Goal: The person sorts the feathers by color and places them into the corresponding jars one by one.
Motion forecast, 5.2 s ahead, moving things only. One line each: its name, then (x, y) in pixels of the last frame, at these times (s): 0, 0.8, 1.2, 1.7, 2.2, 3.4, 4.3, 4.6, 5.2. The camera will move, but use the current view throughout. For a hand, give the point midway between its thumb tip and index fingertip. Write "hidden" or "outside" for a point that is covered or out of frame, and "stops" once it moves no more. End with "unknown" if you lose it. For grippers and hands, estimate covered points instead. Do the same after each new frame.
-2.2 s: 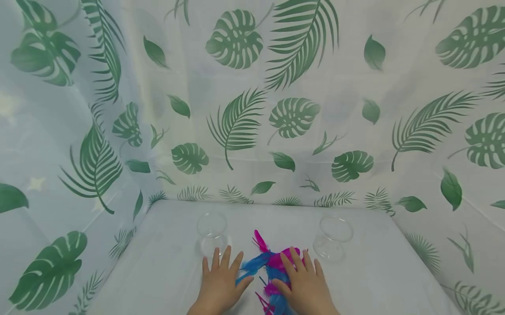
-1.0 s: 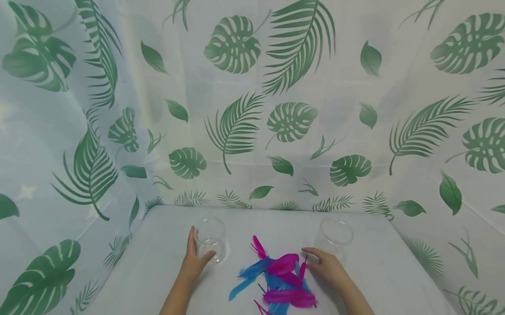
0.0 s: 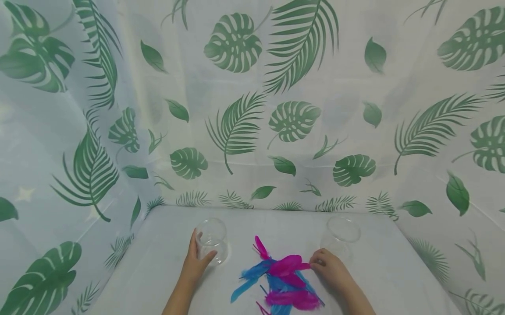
small magenta feather: (302, 266) (291, 242) (264, 218) (216, 224) (209, 238) (210, 249) stops
right hand: (319, 264) (310, 241) (284, 215) (235, 216) (221, 231) (293, 221) (300, 248) (273, 241) (263, 247)

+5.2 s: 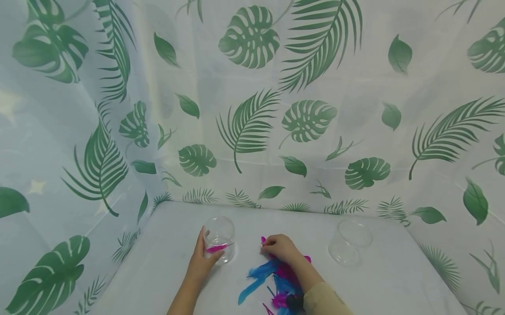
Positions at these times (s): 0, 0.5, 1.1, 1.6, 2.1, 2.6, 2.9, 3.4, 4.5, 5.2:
small magenta feather: (270, 250) (273, 249) (262, 223) (223, 224) (221, 232) (229, 235) stops
right hand: (270, 248) (277, 234) (282, 209) (245, 209) (239, 220) (236, 221) (249, 216) (289, 249) (293, 257) (296, 253)

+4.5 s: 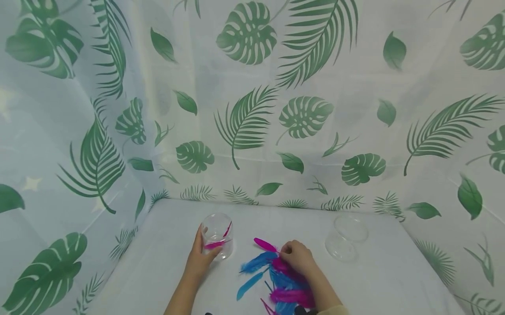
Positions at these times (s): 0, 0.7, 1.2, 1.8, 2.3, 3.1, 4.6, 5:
small magenta feather: (265, 245) (269, 240) (270, 227) (263, 212) (251, 205) (223, 217) (217, 244) (217, 244)
right hand: (290, 253) (294, 249) (294, 236) (287, 218) (277, 209) (249, 215) (259, 216) (283, 231)

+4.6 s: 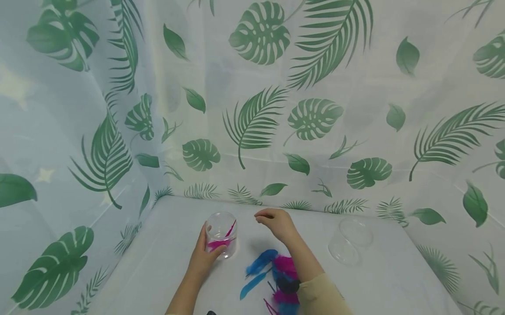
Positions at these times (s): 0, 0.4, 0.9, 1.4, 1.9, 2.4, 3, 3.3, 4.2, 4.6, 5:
broad magenta feather: (287, 264) (287, 264) (290, 265) (292, 266) (289, 265) (288, 263) (256, 232) (242, 220) (224, 228) stops
right hand: (264, 217) (288, 233) (280, 257) (280, 258) (283, 246) (288, 238) (281, 215) (269, 204) (244, 213) (241, 217) (240, 217)

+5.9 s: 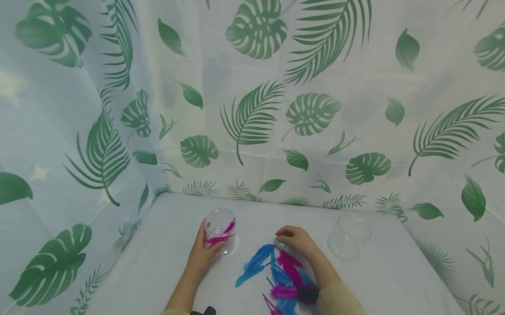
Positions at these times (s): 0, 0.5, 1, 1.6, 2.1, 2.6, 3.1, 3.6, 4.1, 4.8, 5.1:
small magenta feather: (289, 258) (289, 258) (285, 257) (284, 254) (283, 246) (260, 219) (231, 216) (223, 227) stops
right hand: (285, 236) (283, 244) (289, 245) (289, 239) (289, 226) (277, 199) (250, 199) (239, 210) (240, 210) (303, 210) (306, 239)

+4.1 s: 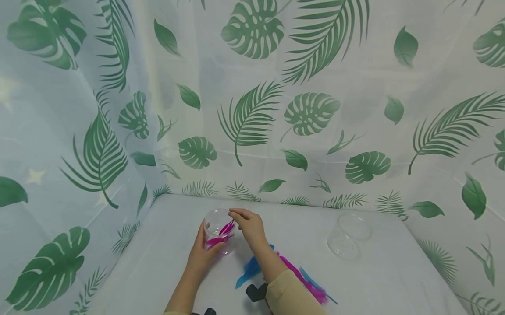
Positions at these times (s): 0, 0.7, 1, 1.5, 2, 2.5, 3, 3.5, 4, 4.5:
right hand: (239, 211) (303, 210) (306, 240) (290, 253) (285, 254) (288, 256) (292, 258) (294, 253) stops

